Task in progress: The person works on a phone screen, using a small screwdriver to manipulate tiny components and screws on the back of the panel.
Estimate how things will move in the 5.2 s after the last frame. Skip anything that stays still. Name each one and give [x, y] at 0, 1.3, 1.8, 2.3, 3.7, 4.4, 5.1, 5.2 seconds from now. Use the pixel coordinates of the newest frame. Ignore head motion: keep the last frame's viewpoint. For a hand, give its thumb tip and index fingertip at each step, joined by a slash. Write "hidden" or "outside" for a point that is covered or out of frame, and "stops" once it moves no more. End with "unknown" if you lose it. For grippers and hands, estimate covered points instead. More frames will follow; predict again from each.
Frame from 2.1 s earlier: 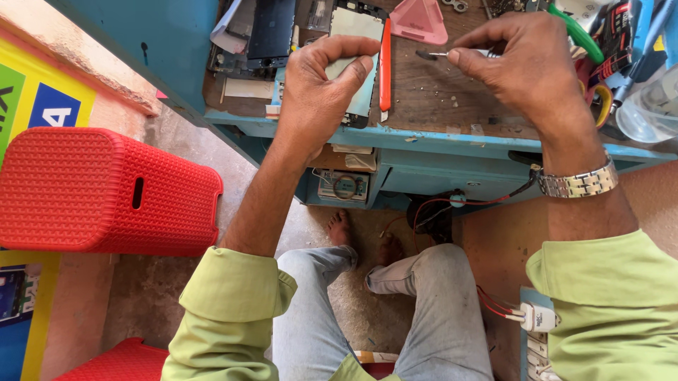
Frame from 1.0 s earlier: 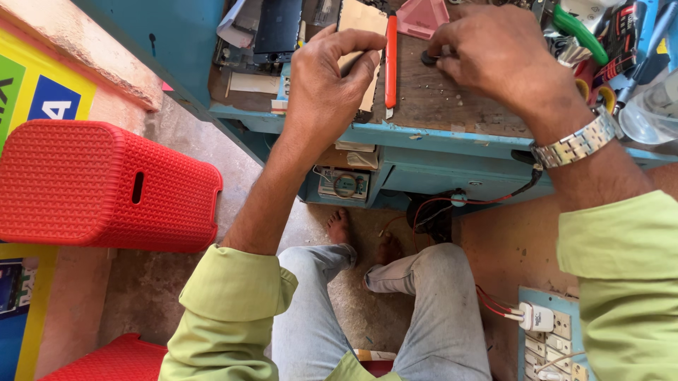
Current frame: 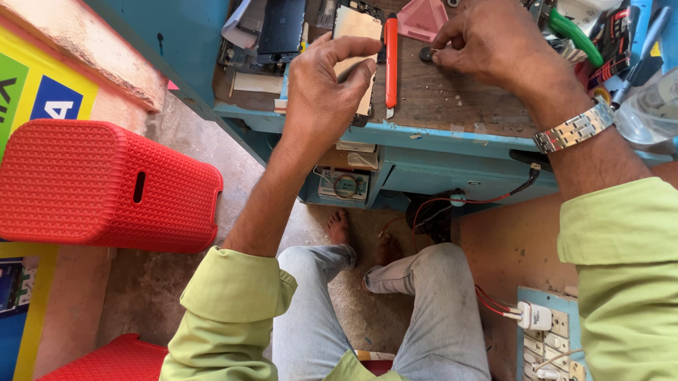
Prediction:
phone screen panel with metal back: [354, 61] [360, 65] [400, 80] [431, 80] [430, 31] [411, 33] stops
small silver precision screwdriver: hidden [452, 23] [518, 53] [502, 63] [519, 35] [505, 36] [490, 34] [490, 34]
left hand: [367, 62]/[375, 50] [375, 69]/[382, 50] [420, 73]/[425, 69] [444, 66]/[457, 67] [446, 13]/[448, 23] [419, 18]/[433, 23] stops
right hand: [437, 60]/[440, 45] [439, 36]/[447, 40] [471, 49]/[475, 53] [459, 68]/[468, 61] [479, 48]/[471, 18] [489, 39]/[498, 18] [471, 32]/[481, 21] [468, 29]/[478, 18]

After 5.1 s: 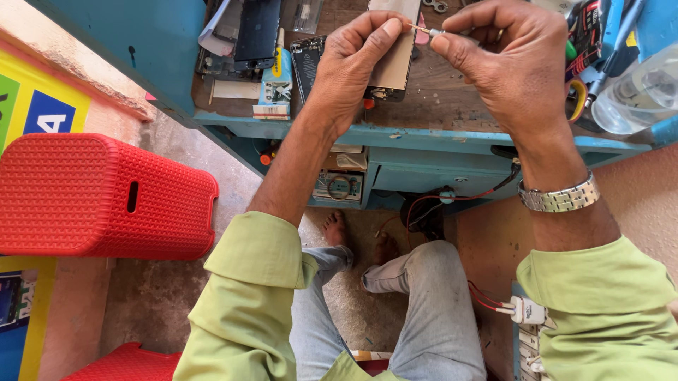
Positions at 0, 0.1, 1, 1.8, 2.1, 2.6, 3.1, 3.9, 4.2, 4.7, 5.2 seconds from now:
phone screen panel with metal back: [390, 40] [390, 41] [386, 43] [388, 40] [387, 42] [387, 44] [377, 39] [364, 43] [364, 44] [362, 45] [360, 50]
small silver precision screwdriver: [458, 39] [458, 39] [451, 36] [453, 36] [456, 38] [454, 40] [470, 36] [445, 92] [440, 95] [437, 96] [445, 86]
left hand: [392, 26]/[408, 29] [393, 27]/[409, 30] [388, 29]/[402, 25] [398, 27]/[409, 22] [392, 29]/[405, 24] [394, 30]/[406, 25] [388, 37]/[397, 22] [364, 41]/outside [364, 41]/outside [363, 41]/outside [360, 48]/outside
right hand: [440, 38]/[449, 26] [436, 35]/[445, 24] [431, 36]/[441, 22] [439, 36]/[446, 28] [442, 37]/[450, 27] [433, 38]/[442, 26] [453, 36]/[462, 26] [424, 95]/[434, 85] [420, 98]/[429, 88] [416, 102]/[424, 90] [428, 93]/[433, 76]

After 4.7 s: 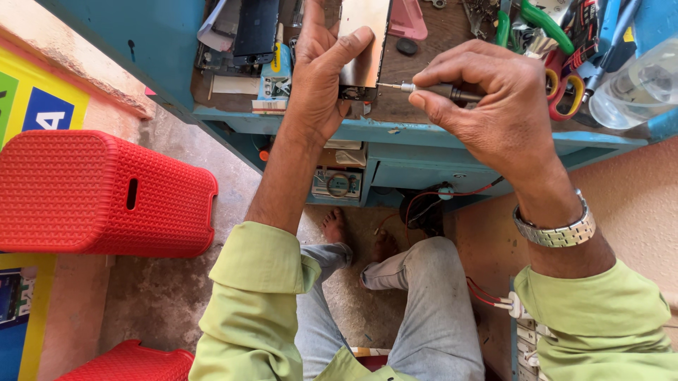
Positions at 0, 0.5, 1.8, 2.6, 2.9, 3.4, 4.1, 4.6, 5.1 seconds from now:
phone screen panel with metal back: [362, 40] [360, 46] [369, 51] [376, 54] [376, 51] [377, 52] [367, 50] stops
small silver precision screwdriver: [438, 91] [446, 80] [444, 68] [449, 60] [448, 58] [446, 55] [443, 68] stops
left hand: [363, 36]/outside [360, 43]/outside [370, 47]/outside [391, 48]/[397, 38] [390, 44]/[398, 37] [385, 45]/[393, 35] [371, 46]/[378, 26] [372, 48]/[377, 26] [375, 51]/[380, 32]
right hand: [416, 97]/[424, 84] [428, 87]/[433, 70] [423, 68]/[432, 53] [428, 66]/[434, 54] [427, 66]/[434, 52] [429, 57]/[437, 38] [426, 66]/[432, 50] [426, 69]/[432, 49] [423, 76]/[429, 58]

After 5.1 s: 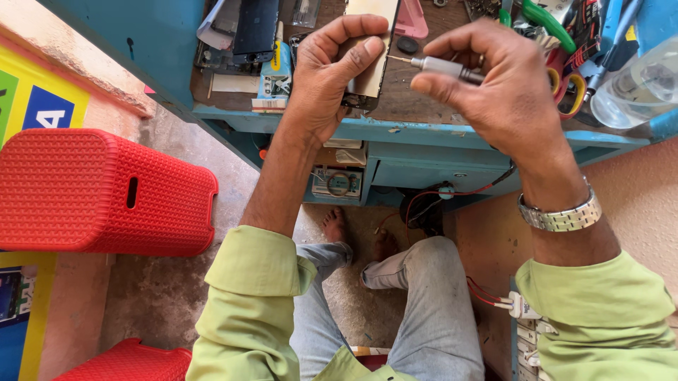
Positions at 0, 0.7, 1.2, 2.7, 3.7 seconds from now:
phone screen panel with metal back: [368, 49] [369, 52] [370, 51] [370, 56] [430, 43]
small silver precision screwdriver: [443, 68] [435, 74] [437, 75] [440, 77] [493, 68]
left hand: [377, 46]/[382, 27] [380, 50]/[386, 35] [381, 50]/[386, 33] [383, 53]/[387, 38] [387, 84]/[349, 17]
right hand: [425, 71]/[431, 53] [423, 66]/[428, 71] [425, 65]/[425, 74] [417, 86]/[430, 65] [476, 40]/[479, 46]

